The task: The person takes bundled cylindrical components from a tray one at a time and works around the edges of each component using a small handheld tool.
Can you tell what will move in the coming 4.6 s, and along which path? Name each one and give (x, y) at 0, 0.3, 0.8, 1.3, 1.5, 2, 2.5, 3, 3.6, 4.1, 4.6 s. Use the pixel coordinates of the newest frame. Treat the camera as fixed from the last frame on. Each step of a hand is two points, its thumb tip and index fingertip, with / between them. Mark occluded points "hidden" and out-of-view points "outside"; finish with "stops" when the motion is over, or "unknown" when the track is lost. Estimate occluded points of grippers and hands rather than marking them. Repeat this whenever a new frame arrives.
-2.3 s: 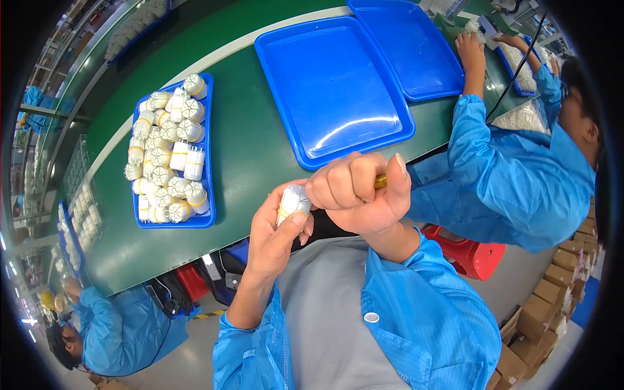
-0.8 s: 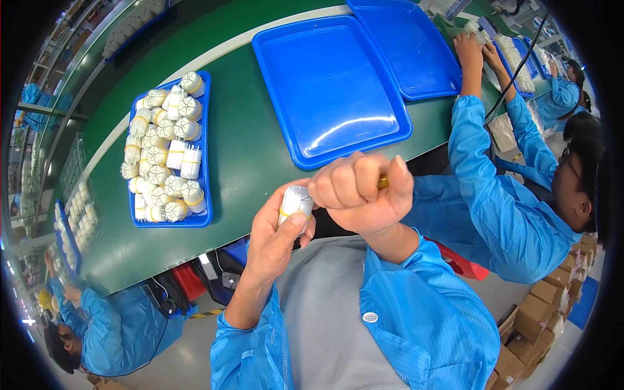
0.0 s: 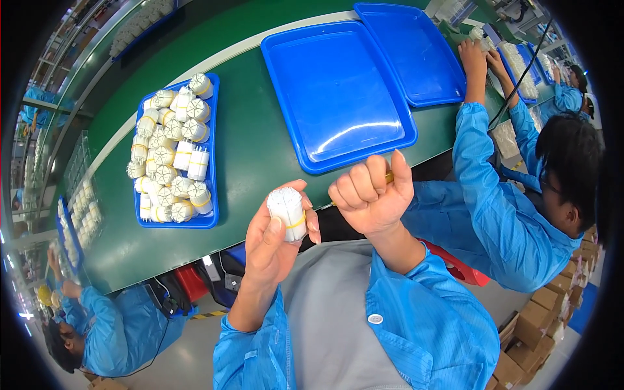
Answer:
white cylindrical bundle with yellow band: (288, 213) (286, 213) (285, 220) (201, 206) (159, 192) (162, 110) stops
small yellow screwdriver: (365, 189) (356, 196) (354, 198) (346, 193) (341, 194) (348, 194) (341, 192) (248, 171) (216, 183) (219, 185) (212, 191)
left hand: (276, 219)/(300, 181) (267, 211)/(293, 177) (270, 219)/(291, 178) (207, 214)/(186, 183) (164, 189)/(142, 176) (167, 116)/(149, 99) (197, 149)/(184, 119) (265, 170)/(267, 171) (229, 181)/(231, 199) (229, 185)/(234, 203) (223, 187)/(226, 204)
right hand: (400, 149)/(385, 192) (387, 156)/(377, 197) (382, 159)/(373, 199) (367, 157)/(364, 191) (356, 160)/(356, 192) (358, 167)/(357, 192) (336, 168)/(331, 197) (308, 171)/(301, 142) (436, 79)/(429, 80) (494, 74)/(491, 71) (472, 64)/(468, 62)

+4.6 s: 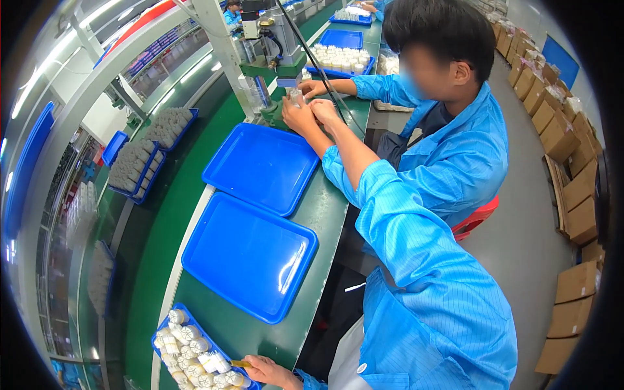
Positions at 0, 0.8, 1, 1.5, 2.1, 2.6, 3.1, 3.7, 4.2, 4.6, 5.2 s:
small yellow screwdriver: (242, 364) (243, 364) (243, 365) (242, 364) (243, 356) (287, 327) (293, 308) (245, 289) (143, 243) hidden hidden
left hand: (246, 357)/(258, 365) (249, 356)/(261, 363) (249, 356)/(261, 363) (248, 356)/(262, 363) (250, 349)/(260, 354) (293, 327)/(287, 325) (283, 329)/(263, 323) (285, 350)/(279, 347) (283, 351)/(281, 350) (290, 356)/(287, 356) (284, 351)/(283, 352)
right hand: (308, 104)/(305, 107) (290, 96)/(303, 89) (294, 98)/(303, 90) (295, 98)/(304, 89) (294, 127)/(298, 117) (266, 329)/(272, 339) (288, 315)/(282, 308) (240, 300)/(240, 293) (141, 251)/(146, 249) (130, 241)/(134, 238) (140, 170)/(151, 169)

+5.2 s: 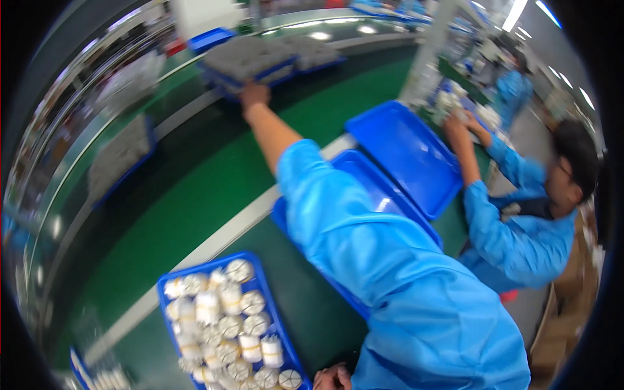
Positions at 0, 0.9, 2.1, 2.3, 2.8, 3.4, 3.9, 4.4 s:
small yellow screwdriver: hidden hidden (312, 141) (344, 178) (396, 264) (412, 276) (417, 273) (423, 293)
left hand: (338, 356)/(336, 356) (328, 377)/(324, 376) (322, 356)/(316, 357) (324, 356)/(317, 357) (323, 356)/(317, 357) (323, 356)/(316, 357) (323, 352)/(315, 354) (355, 328)/(341, 316)
right hand: (241, 79)/(250, 88) (240, 82)/(242, 83) (299, 130)/(294, 134) (331, 161)/(317, 164) (385, 264)/(374, 272) (404, 283)/(400, 294) (411, 276)/(404, 293) (424, 308)/(415, 318)

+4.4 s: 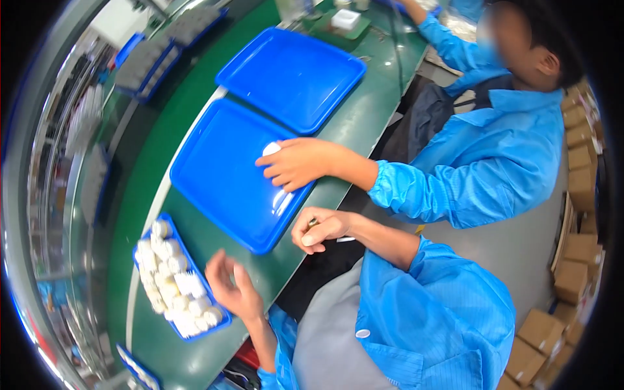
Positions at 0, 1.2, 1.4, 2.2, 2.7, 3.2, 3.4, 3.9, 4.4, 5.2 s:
white cylindrical bundle with yellow band: (272, 151) (232, 219) (221, 229) (213, 256) (205, 255) (199, 262) (200, 262) (204, 266) (224, 263) (228, 262)
left hand: (234, 263)/(220, 253) (253, 223)/(221, 211) (233, 236)/(213, 216) (198, 258)/(218, 226) (197, 262)/(207, 233) (189, 266)/(204, 243) (188, 265)/(204, 246) (207, 266)/(197, 252) (237, 263)/(223, 253) (237, 263)/(225, 254)
right hand: (306, 243)/(314, 252) (306, 236)/(310, 248) (307, 235)/(312, 246) (307, 232)/(313, 245) (308, 230)/(313, 243) (308, 229)/(314, 242) (308, 229)/(314, 242) (309, 229)/(314, 242) (310, 229)/(315, 242) (302, 233)/(307, 245)

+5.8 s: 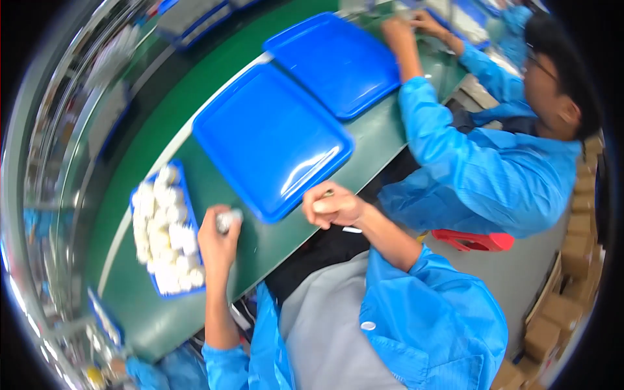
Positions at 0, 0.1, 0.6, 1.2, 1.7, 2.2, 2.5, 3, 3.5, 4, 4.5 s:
white cylindrical bundle with yellow band: (227, 221) (227, 228) (254, 250) (225, 262) (226, 263) (239, 264) (248, 268) (251, 268) stops
small yellow screwdriver: (328, 196) (320, 209) (285, 237) (301, 235) (309, 226) (288, 232) (278, 237) (283, 245) (290, 232) (286, 236) (280, 249)
left hand: (236, 224)/(226, 215) (230, 231)/(218, 219) (271, 261)/(236, 233) (229, 268)/(220, 229) (217, 269)/(226, 230) (230, 269)/(243, 230) (234, 273)/(248, 232) (237, 276)/(252, 234) (233, 264)/(256, 228) (235, 267)/(256, 231) (247, 277)/(259, 234)
right hand: (313, 209)/(308, 221) (302, 226)/(286, 220) (261, 262)/(250, 233) (286, 244)/(276, 231) (306, 185)/(319, 220) (317, 159)/(307, 221) (310, 200)/(300, 234) (315, 211)/(305, 246) (322, 202)/(313, 236) (317, 207)/(311, 240) (309, 227)/(307, 254)

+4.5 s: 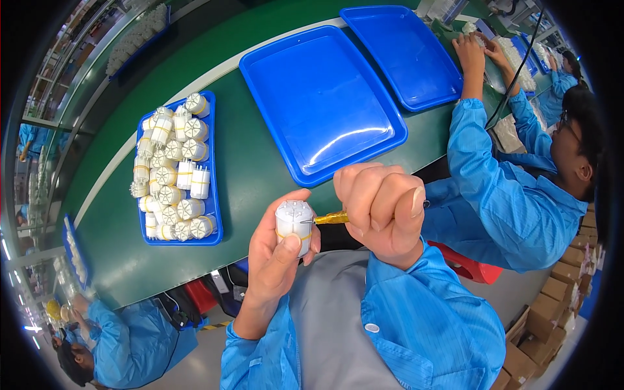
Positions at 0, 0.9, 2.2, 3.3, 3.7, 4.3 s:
white cylindrical bundle with yellow band: (294, 226) (294, 223) (293, 229) (289, 229) (287, 226) (186, 219)
small yellow screwdriver: (359, 214) (353, 184) (364, 205) (358, 201) (359, 197) (331, 204)
left hand: (291, 237)/(303, 192) (283, 220)/(298, 186) (275, 227)/(299, 188) (273, 225)/(283, 199) (267, 220)/(283, 197) (181, 220)/(173, 196)
right hand: (416, 199)/(378, 228) (388, 136)/(362, 192) (417, 171)/(385, 220) (401, 171)/(375, 213) (399, 165)/(375, 207) (343, 174)/(340, 208)

